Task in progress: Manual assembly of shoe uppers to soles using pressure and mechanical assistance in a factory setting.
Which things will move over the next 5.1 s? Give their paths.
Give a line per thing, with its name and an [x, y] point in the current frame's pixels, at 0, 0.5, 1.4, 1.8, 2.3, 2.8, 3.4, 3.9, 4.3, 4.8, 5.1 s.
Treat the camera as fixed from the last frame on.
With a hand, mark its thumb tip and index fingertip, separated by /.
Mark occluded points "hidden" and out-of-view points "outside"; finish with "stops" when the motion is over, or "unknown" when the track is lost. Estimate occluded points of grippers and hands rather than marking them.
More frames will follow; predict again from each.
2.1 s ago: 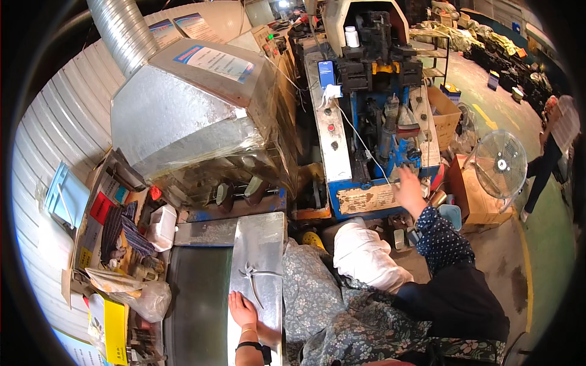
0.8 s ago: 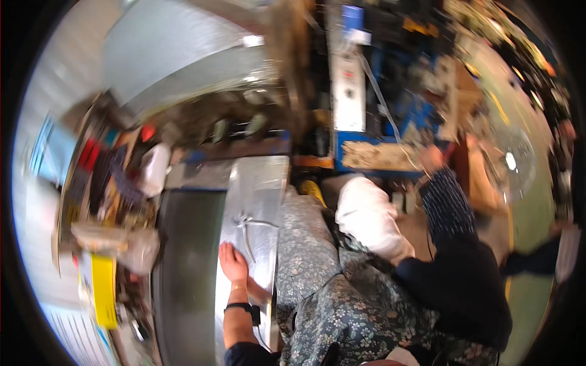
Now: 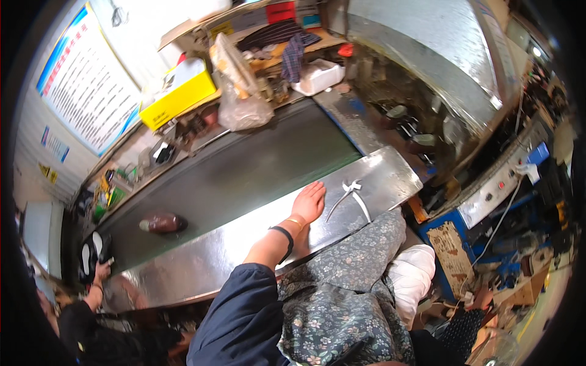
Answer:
reddish-brown leather shoe on a last: [163, 222] [170, 202] [164, 199] [262, 183] [393, 261] [406, 255] [403, 260] [387, 261] [382, 265] [390, 254] [376, 253]
left hand: [323, 196]/[324, 189] [191, 206]/[176, 211] [188, 202]/[182, 207] [217, 214]/[238, 203] [381, 245]/[388, 214] [382, 226]/[379, 198] [384, 258]/[384, 224] [392, 236]/[396, 216] [388, 242]/[392, 224] [374, 214]/[386, 212] [371, 229]/[369, 218]
right hand: [487, 286]/[481, 289] [495, 255]/[490, 263] [480, 246]/[484, 251] [379, 196]/[378, 181] [382, 232]/[388, 228] [387, 236]/[391, 214] [391, 247]/[396, 228] [410, 258]/[398, 258] [388, 257]/[394, 253] [394, 262]/[397, 256] [377, 260]/[388, 251]

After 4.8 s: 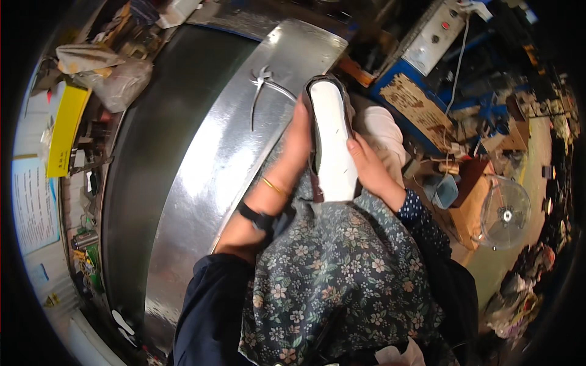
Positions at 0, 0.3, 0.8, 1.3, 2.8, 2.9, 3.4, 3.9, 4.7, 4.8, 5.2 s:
reddish-brown leather shoe on a last: [331, 140] [310, 149] [286, 152] [266, 166] [525, 80] [524, 83] [525, 62] hidden hidden hidden hidden
black leather loafer on a last: hidden hidden hidden hidden hidden hidden [132, 270] [132, 270] [104, 199] [105, 199] [107, 188]
left hand: [290, 99]/[306, 89] [296, 118]/[290, 107] [252, 114]/[261, 95] [266, 119]/[253, 106] [316, 175]/[320, 169] [317, 175]/[321, 168] [311, 174]/[315, 166] [192, 214]/[182, 209] [128, 166]/[114, 163] [129, 168]/[118, 160] [137, 166]/[137, 168]
right hand: [348, 142]/[350, 132] [325, 150]/[335, 132] [324, 133]/[314, 129] [286, 123]/[278, 120] [509, 95]/[524, 81] [512, 97]/[526, 84] [515, 72]/[527, 64] [503, 53]/[505, 41] [379, 138]/[382, 138] [387, 150]/[389, 149] [382, 156]/[381, 155]

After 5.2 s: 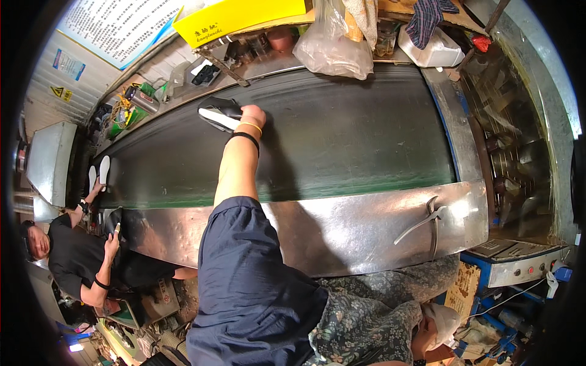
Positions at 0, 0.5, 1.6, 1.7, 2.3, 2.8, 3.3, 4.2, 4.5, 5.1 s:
black leather loafer on a last: [224, 114] [265, 227] [434, 365] [434, 364] [404, 347] [424, 345] [419, 346] [414, 318] [416, 315] [420, 339]
left hand: [260, 117]/[257, 117] [281, 152]/[259, 145] [431, 300]/[438, 267] [431, 299]/[439, 267] [428, 294]/[434, 275] [428, 290]/[433, 273] [423, 296]/[432, 278] [423, 272]/[415, 267] [403, 289]/[387, 282] [458, 278]/[450, 288]
right hand: [425, 320]/[425, 318] [437, 285]/[441, 276] [438, 298]/[446, 289] [438, 297]/[446, 289] [435, 304]/[425, 296] [418, 308]/[422, 298] [427, 302]/[423, 289] [409, 304]/[419, 291] [407, 306]/[422, 293] [449, 310]/[456, 296]

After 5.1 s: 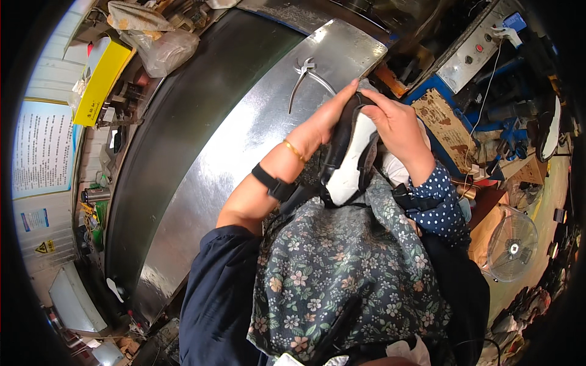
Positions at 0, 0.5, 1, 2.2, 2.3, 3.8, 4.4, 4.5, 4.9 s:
reddish-brown leather shoe on a last: [548, 129] [548, 129] [548, 129] [539, 123] [526, 111] [382, 34] [352, 9] stops
black leather loafer on a last: [352, 151] [360, 154] [360, 154] [260, 108] [260, 108] [266, 94] [287, 90] [340, 70] [550, 115]
left hand: [356, 82]/[369, 101] [338, 150]/[339, 139] [345, 169]/[328, 164] [334, 157]/[337, 146] [340, 152]/[343, 142] [263, 128]/[255, 115] [278, 92]/[280, 89] [310, 87]/[310, 77] [319, 157]/[321, 141]
right hand: [367, 108]/[367, 94] [383, 110]/[381, 104] [379, 100]/[379, 102] [525, 143]/[544, 138] [510, 140]/[531, 132] [412, 44]/[407, 39] [302, 131]/[316, 94] [345, 115]/[359, 78] [534, 136]/[551, 127]

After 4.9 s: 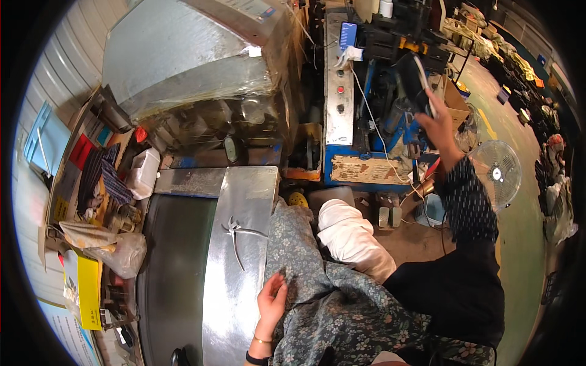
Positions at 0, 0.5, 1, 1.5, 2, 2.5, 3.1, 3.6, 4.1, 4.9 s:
black leather loafer on a last: [414, 86] [416, 73] [420, 73] [421, 69] [298, 241] [298, 275] [292, 272] [299, 273] [292, 280] [323, 224]
left hand: [285, 285]/[278, 274] [292, 281]/[288, 271] [302, 278]/[300, 270] [308, 278]/[306, 269] [281, 229]/[260, 216] [296, 251]/[272, 234] [290, 251]/[273, 233] [283, 253]/[272, 254] [275, 273]/[265, 261] [309, 255]/[296, 236]
right hand: [418, 117]/[423, 90] [411, 97]/[413, 76] [412, 97]/[416, 77] [415, 98]/[419, 80] [327, 269]/[318, 242] [284, 244]/[278, 235] [305, 257]/[299, 243] [294, 254]/[309, 251] [321, 281]/[310, 262] [338, 241]/[331, 209]

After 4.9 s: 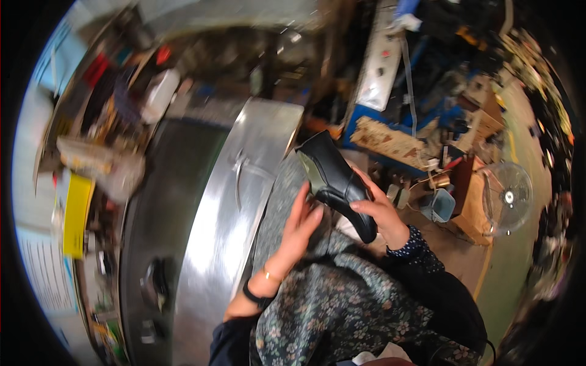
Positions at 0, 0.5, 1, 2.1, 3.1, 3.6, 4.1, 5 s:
black leather loafer on a last: [337, 183] [484, 52] [483, 57] hidden hidden hidden hidden [456, 85]
dark brown leather shoe on a last: [156, 283] [156, 283] [156, 283] [147, 289] [173, 257] [236, 241] [225, 229] [270, 226]
left hand: [311, 214]/[301, 190] [300, 236]/[299, 222] [300, 230]/[299, 219] [159, 268]/[146, 268] [237, 263]/[216, 237] [302, 206]/[279, 170] [294, 205]/[270, 180] [287, 199]/[276, 186]
right hand: [347, 206]/[346, 170] [462, 79]/[472, 62] [454, 83]/[464, 66] [389, 145]/[389, 136] [256, 165]/[251, 145] [296, 183]/[291, 172] [283, 192]/[276, 178] [295, 212]/[305, 203]

